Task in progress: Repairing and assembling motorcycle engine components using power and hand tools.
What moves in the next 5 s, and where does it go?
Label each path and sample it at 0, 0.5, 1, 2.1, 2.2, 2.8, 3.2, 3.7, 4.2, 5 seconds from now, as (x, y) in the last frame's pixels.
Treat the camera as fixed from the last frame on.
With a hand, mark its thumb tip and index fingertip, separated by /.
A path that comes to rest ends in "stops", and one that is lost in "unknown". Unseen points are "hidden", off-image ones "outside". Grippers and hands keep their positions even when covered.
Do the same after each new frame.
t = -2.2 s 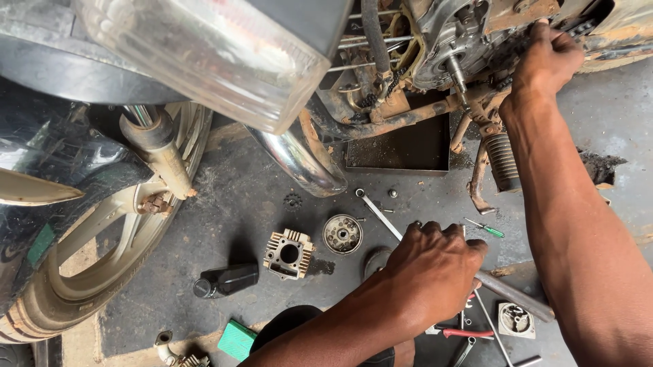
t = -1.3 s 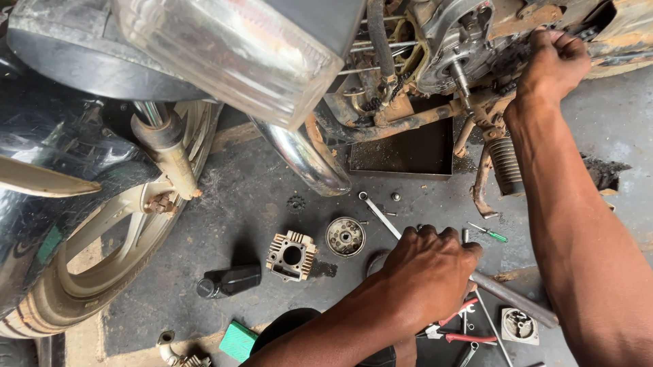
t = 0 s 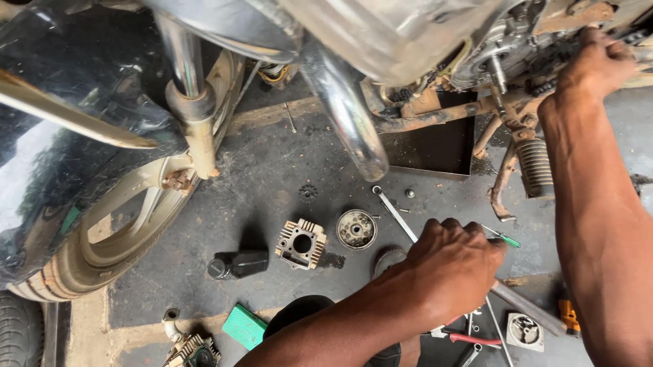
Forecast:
T-handle socket wrench: (499, 331) (499, 331) (499, 331) (499, 331) (499, 331) (499, 325) (498, 320) (498, 316) outside (628, 114)
grey cloth rag: hidden hidden outside (546, 282) (548, 238) (613, 250) (538, 245) (485, 359) stops
black drive chain: (617, 43) (604, 52) hidden hidden hidden hidden hidden hidden hidden (619, 53)
left hand: (483, 272)/(488, 265) (489, 276)/(492, 245) (508, 270)/(499, 229) (525, 257)/(518, 229) (524, 251)/(521, 232) (513, 241)/(508, 234) (547, 263)/(552, 253) (561, 240)/(555, 228) (592, 227)/(575, 225) (612, 110)/(611, 115)
right hand: (589, 29)/(593, 40) (612, 49)/(627, 53) (575, 320)/(577, 313) (536, 272)/(520, 250) (530, 239)/(512, 225) (644, 228)/(638, 222) (519, 262)/(559, 258) (506, 355)/(513, 349) (581, 357)/(583, 353) (646, 173)/(639, 172)

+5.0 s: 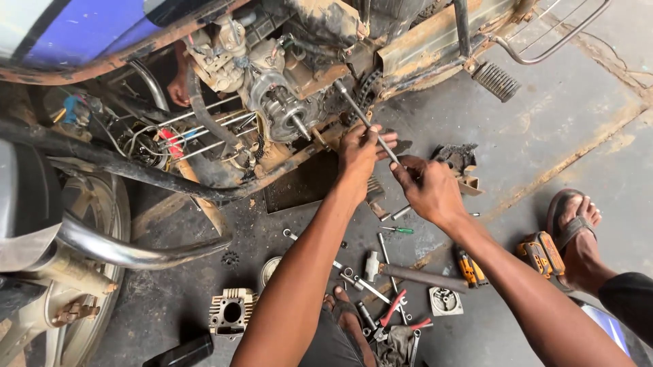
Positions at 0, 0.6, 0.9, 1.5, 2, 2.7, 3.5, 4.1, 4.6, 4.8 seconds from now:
T-handle socket wrench: (373, 131) (388, 145) (379, 145) (382, 147) (381, 149) (377, 143) (379, 127) (380, 135) stops
left hand: (374, 127)/(381, 127) (404, 144)/(405, 146) (398, 147)/(395, 148) (390, 142)/(386, 140) (385, 135)/(383, 136) (379, 127)/(381, 130) (382, 135)/(393, 137) (425, 228)/(411, 213) (435, 225)/(416, 211) (433, 226)/(420, 218)
right hand: (395, 167)/(399, 164) (407, 257)/(399, 218) (413, 251)/(410, 224) (387, 263)/(385, 224) (417, 241)/(410, 240) (415, 178)/(432, 147) (438, 180)/(410, 143) (427, 184)/(408, 145) (427, 187)/(410, 153) (425, 188)/(405, 148)

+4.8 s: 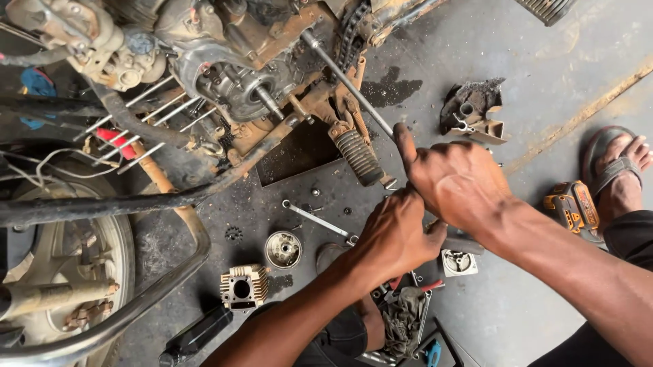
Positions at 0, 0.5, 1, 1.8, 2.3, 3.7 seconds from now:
T-handle socket wrench: (371, 110) (370, 114) (373, 116) (476, 299) stops
grey cloth rag: (401, 319) (401, 319) (401, 319) (401, 319) (401, 319) (623, 146)
left hand: (440, 229)/(425, 214) (441, 236)/(416, 208) (444, 236)/(417, 214) (385, 280)/(368, 235) (380, 261)/(361, 229) (606, 123)/(589, 105)
right hand: (432, 178)/(405, 124) (430, 174)/(408, 126) (423, 170)/(408, 129) (508, 296)/(512, 286) (429, 294)/(416, 286) (607, 115)/(560, 126)

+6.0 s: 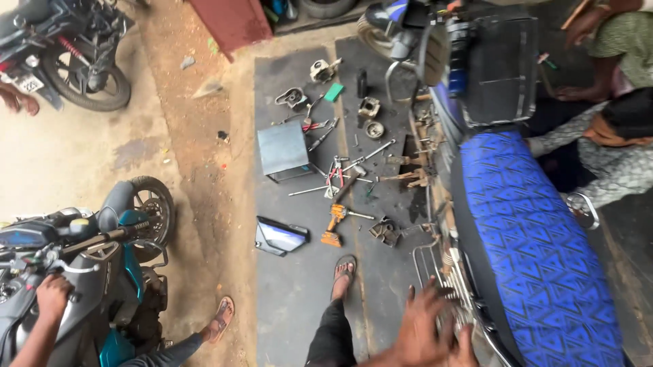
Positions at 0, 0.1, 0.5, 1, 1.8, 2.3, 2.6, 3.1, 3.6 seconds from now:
grey cloth rag: (447, 328) (412, 315) (375, 261) (305, 211) stops
motorcycle with blue seat: (495, 168) (495, 168) (495, 168) (495, 168) (501, 192) (499, 187) (500, 187) (501, 186) (499, 182)
left hand: (450, 319)/(454, 304) (411, 271)/(411, 264) (368, 212)/(382, 216) (307, 188)/(285, 187) (490, 72)/(468, 62) (482, 76)/(459, 61) (482, 74)/(456, 56) (479, 75)/(454, 58) (483, 74)/(464, 62)

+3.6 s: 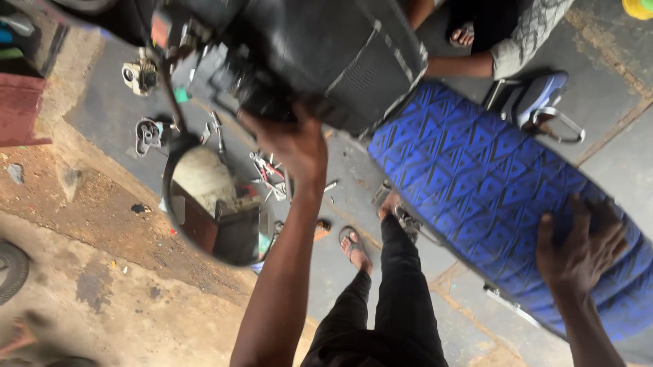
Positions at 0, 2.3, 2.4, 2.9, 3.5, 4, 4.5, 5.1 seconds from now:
metal gear shift lever: hidden hidden hidden (196, 134) (199, 115) (254, 169) (296, 226) (301, 229)
motorcycle with blue seat: (418, 122) (386, 175) stops
left hand: (294, 99)/(252, 95) (226, 189)/(220, 181) (220, 180)/(212, 171) (219, 178)/(216, 175) (215, 178)/(212, 175) (235, 184)/(228, 176) (296, 233)/(300, 232) (303, 237)/(305, 239)
right hand: (549, 224)/(577, 210) (299, 206)/(300, 196) (273, 189)/(274, 185) (181, 134)/(185, 133) (181, 136)/(177, 134) (261, 189)/(262, 191) (306, 231)/(307, 231) (308, 235)/(304, 232)

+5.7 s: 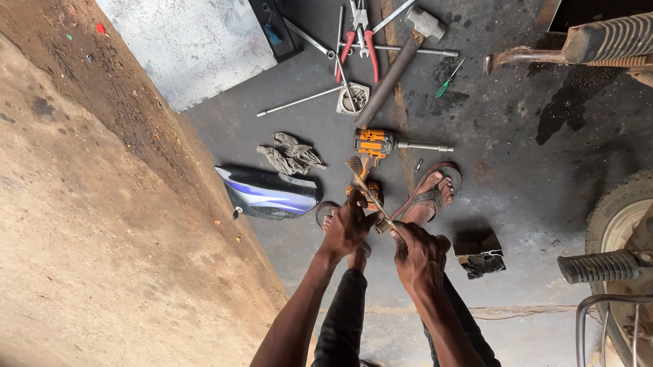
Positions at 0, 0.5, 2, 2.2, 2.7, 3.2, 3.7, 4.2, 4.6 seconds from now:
metal gear shift lever: (374, 201) (373, 198) (405, 181) (407, 179) (413, 177) (441, 180) (467, 254) (503, 271) (537, 223)
left hand: (379, 216)/(372, 202) (372, 213)/(376, 192) (402, 193)/(407, 189) (401, 199)/(407, 192) (405, 194)/(408, 188) (394, 135)/(385, 128) (470, 258)/(498, 213) (498, 284)/(468, 278) (559, 285)/(543, 248)
right hand: (396, 237)/(395, 226) (397, 233)/(395, 223) (415, 216)/(416, 212) (419, 216)/(421, 211) (422, 212)/(423, 210) (435, 210)/(432, 215) (490, 272)/(475, 258) (610, 345)/(590, 308) (545, 320)/(530, 283)

